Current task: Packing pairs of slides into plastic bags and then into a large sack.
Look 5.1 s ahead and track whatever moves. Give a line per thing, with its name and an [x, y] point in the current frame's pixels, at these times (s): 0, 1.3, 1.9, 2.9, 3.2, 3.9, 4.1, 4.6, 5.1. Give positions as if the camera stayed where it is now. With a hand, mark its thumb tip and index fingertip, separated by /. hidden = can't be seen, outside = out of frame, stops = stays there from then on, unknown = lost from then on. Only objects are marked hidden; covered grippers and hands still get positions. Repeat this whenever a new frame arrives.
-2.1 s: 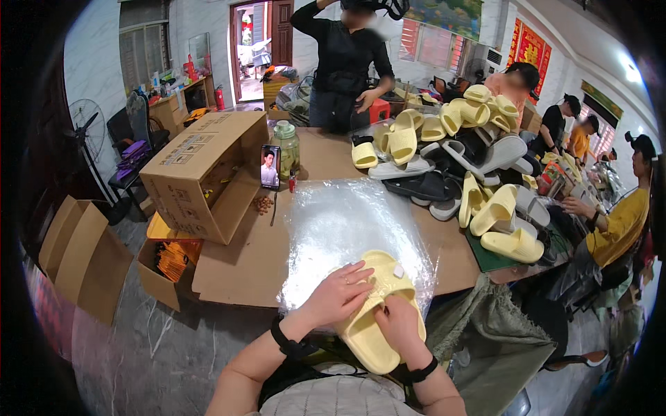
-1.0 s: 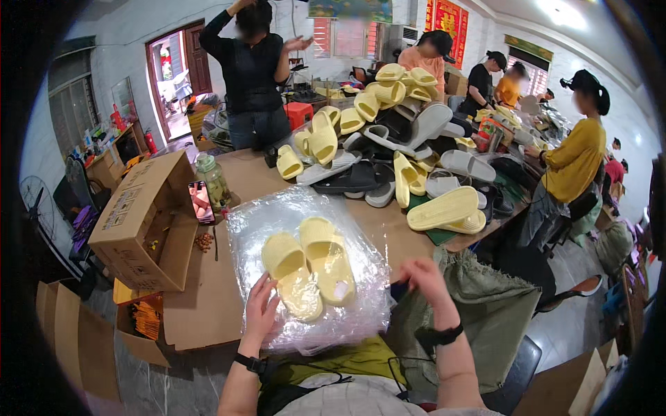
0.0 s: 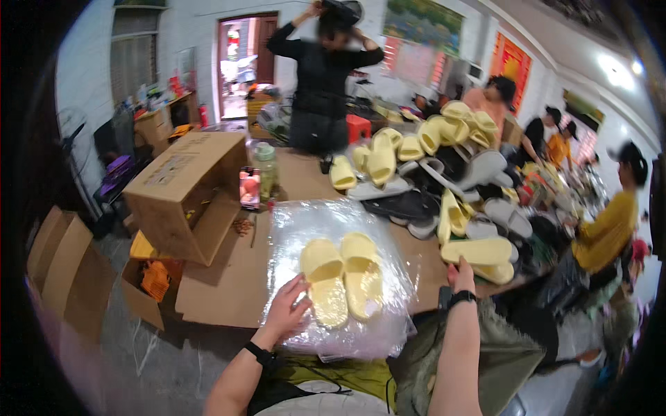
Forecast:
pair of yellow slides: [479, 257] [416, 258] stops
left hand: [320, 301]/[319, 283] [291, 276]/[300, 271] [252, 232]/[245, 232] outside outside [319, 290]/[313, 291] [320, 291]/[316, 279] stops
right hand: [472, 259]/[473, 257] [364, 298]/[371, 291] [360, 302]/[367, 298] [361, 301]/[367, 299] [362, 300]/[368, 298] [362, 300]/[367, 297] [368, 299]/[372, 294] [349, 278]/[374, 278] [349, 272]/[362, 272]

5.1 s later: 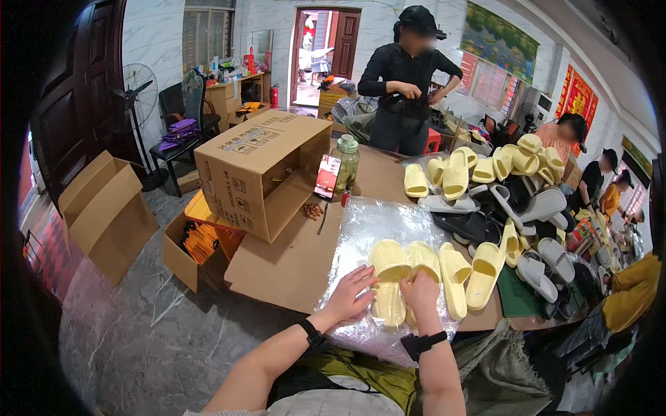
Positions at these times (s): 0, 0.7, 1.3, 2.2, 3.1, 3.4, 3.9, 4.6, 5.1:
pair of yellow slides: [405, 279] [406, 276] [523, 351] hidden hidden hidden hidden hidden hidden
clear plastic bag: [389, 275] [394, 272] [527, 346] hidden hidden hidden hidden hidden hidden
pair of yellow slides: [469, 278] [469, 278] [469, 278] [469, 278] [468, 274] [471, 275] [480, 269] [413, 293] [413, 293]
left hand: [374, 293]/[376, 278] [371, 288]/[369, 262] [372, 293]/[371, 271] [376, 294]/[375, 274] [373, 297]/[371, 283] [375, 299]/[375, 284] [376, 298]/[375, 283] [373, 295]/[374, 281] [325, 241]/[341, 244]
right hand: [403, 278]/[415, 280] [410, 276]/[415, 280] [519, 362]/[520, 358] [486, 373]/[492, 374] [465, 276]/[482, 272] [470, 270]/[478, 269] [489, 271]/[492, 267] [470, 337]/[483, 328] unknown

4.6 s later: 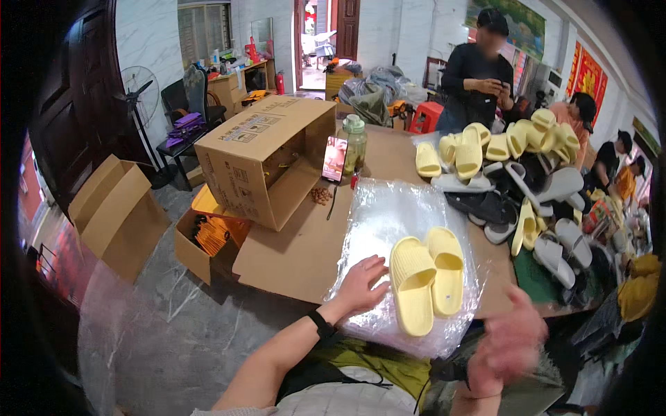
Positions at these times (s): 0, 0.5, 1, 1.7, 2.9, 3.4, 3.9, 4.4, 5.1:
left hand: [386, 282]/[388, 267] [335, 228]/[351, 230] [321, 161]/[319, 161] [330, 163]/[332, 134] [384, 288]/[391, 258] [386, 303]/[394, 272] stops

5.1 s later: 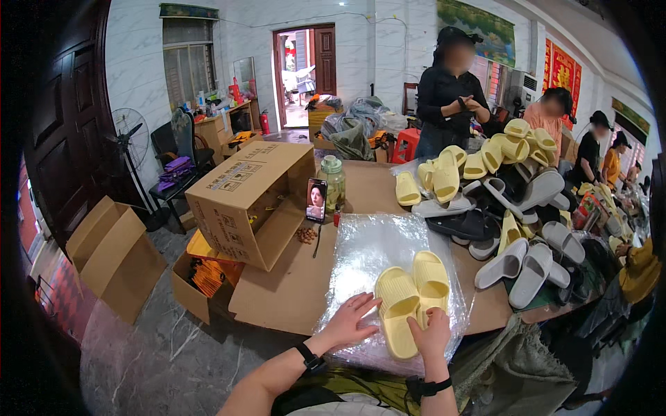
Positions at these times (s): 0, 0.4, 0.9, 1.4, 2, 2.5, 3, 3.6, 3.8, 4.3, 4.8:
pair of yellow slides: [414, 303] [413, 303] [413, 303] [414, 302] [413, 302] [413, 303] [412, 301] [468, 335] [458, 337] [448, 338] [439, 339]

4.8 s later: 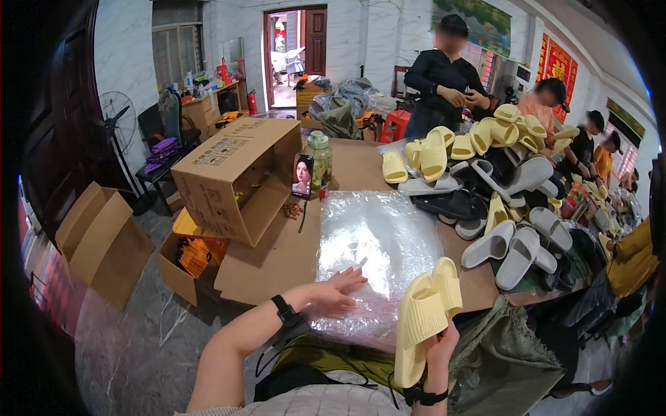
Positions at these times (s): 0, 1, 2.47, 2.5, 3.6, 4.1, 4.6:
pair of yellow slides: [427, 316] [422, 315] [404, 326] [395, 327] [390, 283] [389, 282] [393, 276]
left hand: [351, 301]/[366, 278] [347, 289]/[350, 275] [353, 267]/[357, 262] [354, 267]/[359, 260] [376, 307]/[390, 297] [375, 306]/[389, 297] [370, 304]/[384, 295]
right hand: [430, 320]/[435, 309] [424, 321]/[431, 311] [406, 345]/[412, 333] [401, 346]/[407, 334] [386, 304]/[400, 283] [382, 326]/[389, 301] [383, 293]/[394, 272]

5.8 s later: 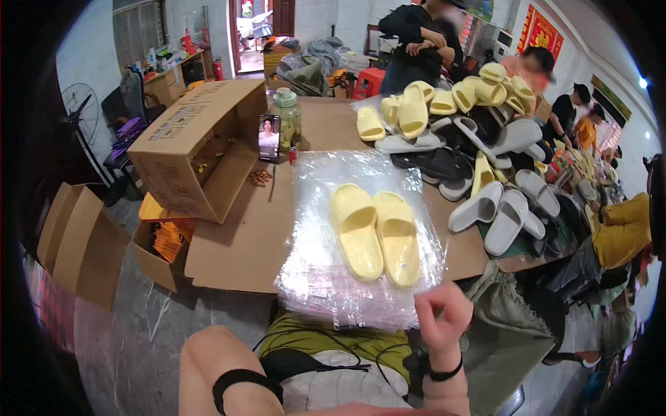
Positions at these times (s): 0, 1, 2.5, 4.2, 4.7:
pair of yellow slides: [376, 233] [378, 228] [394, 242] hidden hidden
left hand: outside [407, 400]/outside [340, 267]/[335, 239] stops
right hand: [414, 296]/[417, 297] [371, 224]/[385, 229] [392, 245]/[405, 249] [481, 239]/[486, 236] [473, 213]/[482, 212]

